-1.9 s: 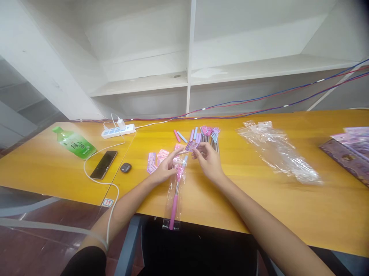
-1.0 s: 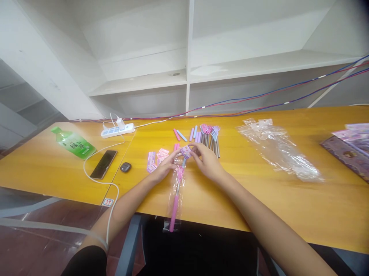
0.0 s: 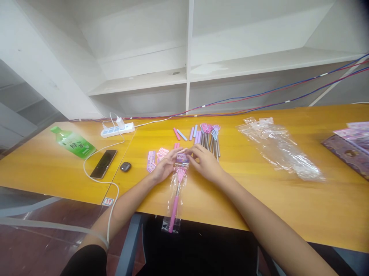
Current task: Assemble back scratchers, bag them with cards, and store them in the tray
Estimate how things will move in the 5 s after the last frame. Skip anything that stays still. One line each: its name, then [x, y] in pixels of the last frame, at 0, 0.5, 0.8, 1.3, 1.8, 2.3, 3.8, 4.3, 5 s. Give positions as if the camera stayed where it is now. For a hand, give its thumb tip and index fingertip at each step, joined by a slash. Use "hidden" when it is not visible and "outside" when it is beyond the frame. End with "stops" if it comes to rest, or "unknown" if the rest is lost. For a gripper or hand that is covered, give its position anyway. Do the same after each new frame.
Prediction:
pink back scratcher in clear bag: [176, 195] [176, 195] [176, 194] [179, 193] [178, 190] [178, 189] [176, 190] [176, 187] [179, 170]
small purple label card: [182, 158] [181, 159] [181, 158] [184, 157] [182, 155] [182, 153] [183, 153] [181, 151] [166, 142]
left hand: [174, 164]/[184, 149] [173, 163]/[182, 147] [179, 166]/[182, 146] [185, 167]/[185, 153] [184, 163]/[185, 152] [182, 162]/[184, 153] [183, 165]/[186, 155] [181, 161]/[183, 151] [172, 150]/[169, 144]
right hand: [188, 156]/[185, 156] [190, 156]/[189, 142] [188, 156]/[191, 140] [191, 153]/[187, 142] [191, 155]/[181, 152] [189, 156]/[184, 155] [187, 161]/[177, 156] [191, 158]/[182, 156] [179, 166]/[185, 167]

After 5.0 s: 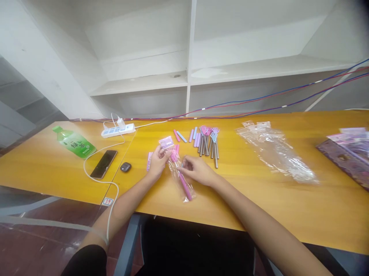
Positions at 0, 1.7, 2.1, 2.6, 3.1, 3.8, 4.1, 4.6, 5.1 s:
pink back scratcher in clear bag: [179, 172] hidden outside hidden hidden hidden hidden hidden hidden
light blue handle grip: hidden [181, 161] [180, 165] [184, 161] [184, 164] [179, 152] stops
telescopic metal scratcher with blue claw: [215, 150] [215, 150] [215, 150] [217, 152] [217, 146] [214, 141] [214, 142] [212, 144] [209, 145]
left hand: [172, 152]/[170, 145] [181, 169]/[183, 169] [177, 164]/[179, 165] [185, 173]/[189, 172] [176, 170]/[185, 164] [173, 154]/[175, 161] [176, 157]/[177, 162] [175, 157]/[177, 161] [174, 157]/[179, 158]

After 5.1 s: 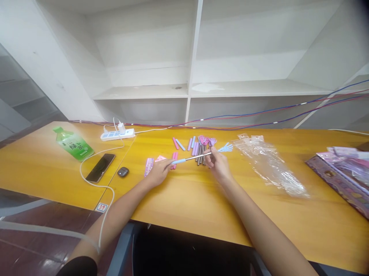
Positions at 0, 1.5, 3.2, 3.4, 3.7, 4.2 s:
telescopic metal scratcher with blue claw: [208, 154] [198, 163] [194, 177] [213, 170] [223, 183] [223, 184]
left hand: [173, 164]/[177, 165] [174, 166]/[178, 166] [179, 179]/[177, 179] [149, 173]/[150, 173] [144, 179]/[143, 180] [140, 180]/[135, 179]
right hand: [211, 147]/[203, 153] [209, 150]/[206, 160] [205, 173]/[208, 178] unknown

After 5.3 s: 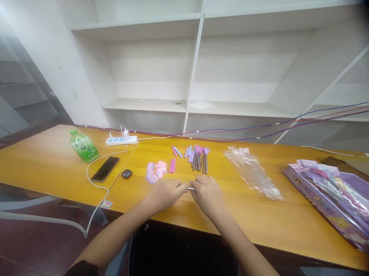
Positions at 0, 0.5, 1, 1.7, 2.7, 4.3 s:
telescopic metal scratcher with blue claw: [191, 189] [190, 184] [207, 192] [212, 182] [187, 185] [187, 166]
left hand: [184, 189]/[182, 190] [172, 182]/[168, 183] [143, 180]/[141, 179] [158, 179]/[150, 180] [185, 185]/[174, 185] [177, 168]/[169, 168]
right hand: [191, 181]/[194, 188] [211, 184]/[209, 190] [265, 196]/[266, 200] [254, 179]/[259, 189] [189, 176]/[192, 183] unknown

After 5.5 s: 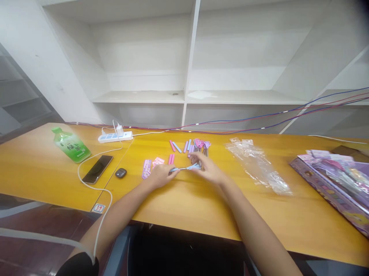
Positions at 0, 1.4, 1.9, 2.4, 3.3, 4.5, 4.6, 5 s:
light blue handle grip: [174, 170] [172, 170] [172, 169] [176, 167] [184, 162] hidden hidden hidden
telescopic metal scratcher with blue claw: [187, 168] [188, 168] [188, 165] [193, 161] [202, 153] [182, 166] stops
clear plastic sleeve bag: hidden hidden [274, 145] [201, 154] [160, 146] [148, 150] [147, 148] [151, 143]

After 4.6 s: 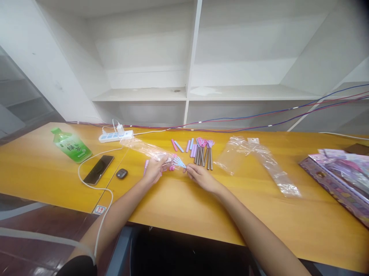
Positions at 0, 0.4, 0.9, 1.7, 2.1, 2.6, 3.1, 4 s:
light blue handle grip: hidden hidden hidden [184, 165] [183, 165] [177, 165] [177, 165] [176, 162]
telescopic metal scratcher with blue claw: [184, 167] [183, 168] [181, 166] [167, 156] [166, 156] [163, 154] [162, 151] [168, 148]
clear plastic sleeve bag: [148, 149] [152, 143] [150, 141] [152, 146] [156, 148] [159, 151] [162, 150] [170, 152]
left hand: [169, 155]/[171, 157] [172, 159]/[172, 158] [173, 160]/[171, 157] [170, 156]/[167, 157] [176, 163]/[172, 162] [179, 166]/[175, 162] [182, 171]/[177, 164] [179, 166]/[181, 169]

